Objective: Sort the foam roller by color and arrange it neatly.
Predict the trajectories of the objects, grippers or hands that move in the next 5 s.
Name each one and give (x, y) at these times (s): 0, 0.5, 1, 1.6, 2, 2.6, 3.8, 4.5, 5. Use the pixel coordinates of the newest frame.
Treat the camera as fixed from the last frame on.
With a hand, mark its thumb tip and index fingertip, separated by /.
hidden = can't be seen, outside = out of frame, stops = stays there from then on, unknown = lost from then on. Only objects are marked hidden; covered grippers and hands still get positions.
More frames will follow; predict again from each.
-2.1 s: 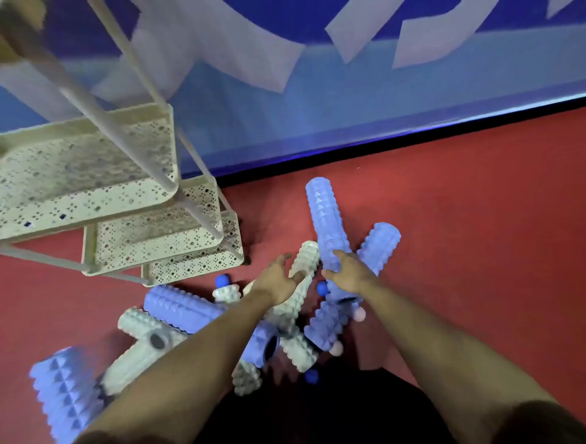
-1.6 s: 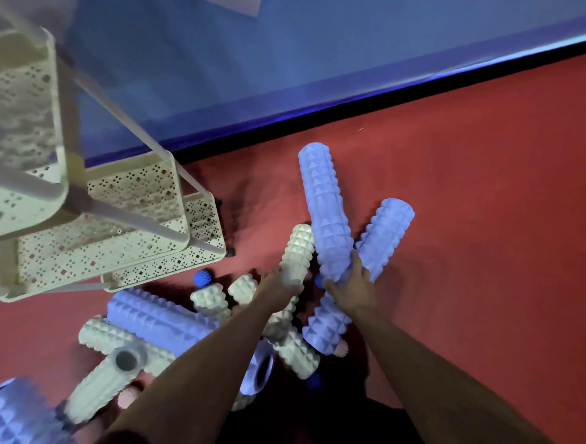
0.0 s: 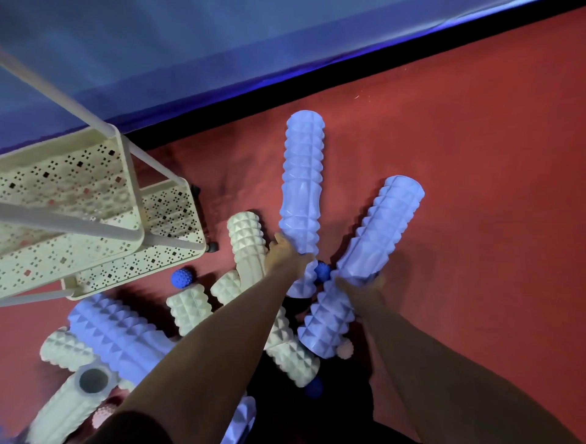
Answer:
long blue foam roller: (301, 203) (302, 200) (299, 203) (294, 203) (293, 203) (294, 199) (290, 206) (291, 208) (289, 217)
long blue foam roller: (363, 264) (358, 251) (382, 171) (359, 169) (370, 139) (341, 178) (327, 201) stops
left hand: (313, 254)/(278, 238) (316, 250)/(281, 233) (313, 250)/(279, 233) (310, 248)/(278, 234) (309, 247)/(275, 230) (310, 245)/(282, 229) (304, 252)/(280, 238) (308, 257)/(285, 242) (185, 425)/(160, 380)
right hand: (327, 277)/(355, 282) (331, 260)/(361, 274) (355, 186)/(386, 194) (340, 189)/(372, 186) (344, 163)/(382, 160) (327, 195)/(356, 187) (320, 234)/(353, 207) (320, 231)/(350, 198) (231, 399)/(241, 314)

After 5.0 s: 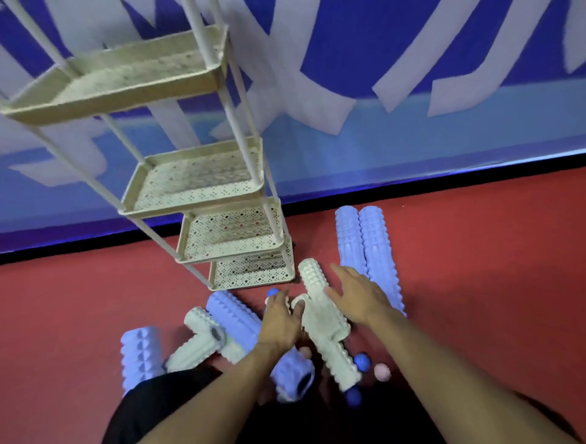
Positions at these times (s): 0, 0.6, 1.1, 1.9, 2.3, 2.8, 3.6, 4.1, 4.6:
long blue foam roller: (256, 339) (259, 337) (258, 337) (266, 335) (287, 318) (349, 223) (426, 214) (415, 247) (404, 259)
left hand: (301, 303)/(288, 292) (273, 360)/(273, 375) (301, 353)/(300, 369) (302, 399)/(311, 406) (323, 437)/(325, 426) (375, 433)/(335, 383) (441, 287)/(436, 274) (421, 250)/(407, 234) (425, 251)/(410, 232)
right hand: (326, 286)/(333, 261) (283, 364)/(285, 324) (278, 339)/(279, 302) (269, 362)/(274, 332) (294, 392)/(312, 353) (314, 390)/(379, 301) (421, 268)/(452, 247) (408, 272)/(429, 267) (406, 279)/(428, 278)

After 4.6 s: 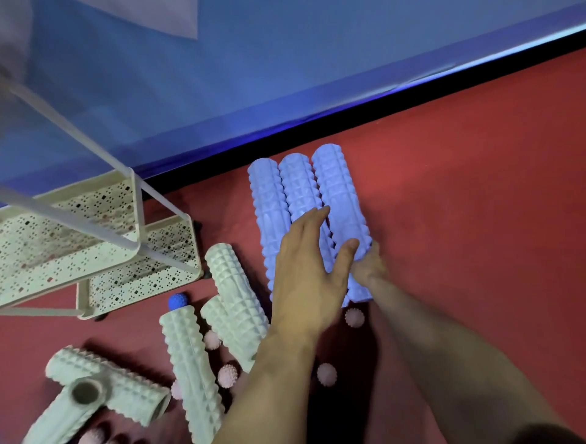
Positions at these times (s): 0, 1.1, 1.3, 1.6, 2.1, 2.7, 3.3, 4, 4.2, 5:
left hand: (353, 241)/(328, 207) (333, 252)/(304, 212) (239, 359)/(209, 286) outside outside outside outside outside unknown
right hand: (343, 253)/(371, 243) (340, 265)/(357, 226) (281, 310)/(304, 234) outside outside outside outside outside unknown

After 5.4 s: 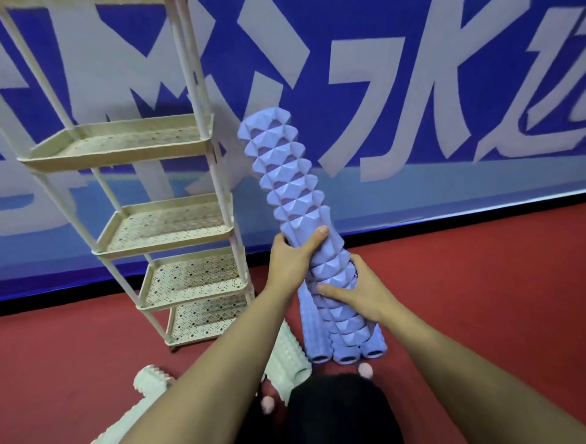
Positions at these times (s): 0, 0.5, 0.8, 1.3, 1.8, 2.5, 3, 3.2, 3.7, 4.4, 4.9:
long blue foam roller: (311, 233) (335, 283) (327, 294) (327, 295) (324, 291) stops
short off-white foam roller: (289, 352) (289, 352) (289, 352) (289, 352) (289, 352) (289, 352) (289, 352) (289, 352) (289, 352) (282, 336) (283, 340)
left hand: (326, 230)/(309, 232) (314, 280)/(304, 265) (305, 280)/(298, 270) (306, 275)/(300, 266) (298, 267)/(288, 257) (244, 337)/(233, 309) (217, 427)/(206, 382) (218, 427)/(207, 385) (273, 394)/(261, 375) (290, 353)/(278, 362) (295, 351)/(292, 368)
right hand: (319, 288)/(333, 265) (324, 291)/(346, 295) (317, 297)/(346, 301) (315, 300)/(342, 300) (308, 287)/(321, 282) (261, 339)/(270, 309) (254, 425)/(261, 379) (264, 431)/(272, 384) (297, 413)/(298, 389) (301, 358)/(303, 363) (291, 364)/(298, 368)

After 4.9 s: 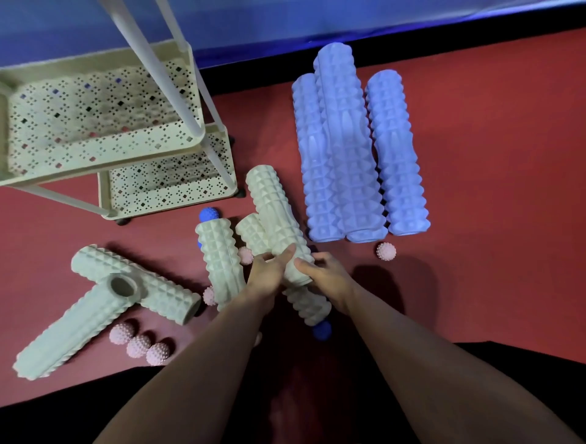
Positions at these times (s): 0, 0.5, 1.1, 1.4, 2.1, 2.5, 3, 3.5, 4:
short off-white foam roller: (279, 224) (268, 275) outside outside (517, 198) (535, 167) (526, 172) (425, 251) (397, 264)
pink spiky massage ball: (385, 251) (385, 251) (385, 251) (385, 251) (385, 251) (388, 259) (344, 290) (293, 327) (281, 327)
left hand: (299, 245)/(293, 260) (310, 296)/(308, 295) outside/(285, 401) outside/(375, 390) (408, 279)/(398, 252) (393, 265)/(392, 250) (380, 298)/(365, 287) (308, 323)/(291, 322) (290, 326)/(278, 322)
right hand: (293, 261)/(303, 261) (318, 347)/(318, 314) outside/(422, 425) outside/(429, 397) (498, 232)/(512, 191) (522, 196)/(533, 152) (519, 208)/(522, 163) (423, 282)/(425, 228) (394, 286)/(391, 246)

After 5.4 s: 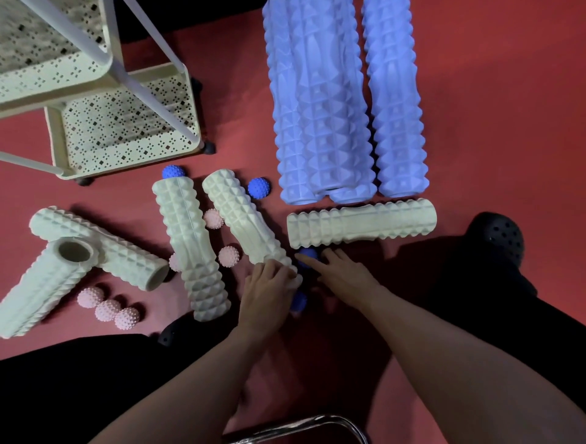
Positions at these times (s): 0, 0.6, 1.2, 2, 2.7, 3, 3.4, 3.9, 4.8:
short off-white foam roller: (192, 247) (192, 247) (192, 244) (119, 274) (261, 409) (336, 351) (357, 287) (368, 266) (380, 257)
pink spiky massage ball: hidden (281, 277) (260, 300) (287, 350) stops
blue spiky massage ball: (308, 256) (264, 258) (232, 266) (238, 267) (243, 268) stops
left hand: (292, 286)/(296, 277) (231, 282)/(224, 280) (213, 287)/(206, 283) (150, 423)/(158, 398) unknown
right hand: (318, 278)/(300, 251) (262, 281)/(254, 261) (238, 280)/(226, 257) (170, 381)/(186, 320) unknown

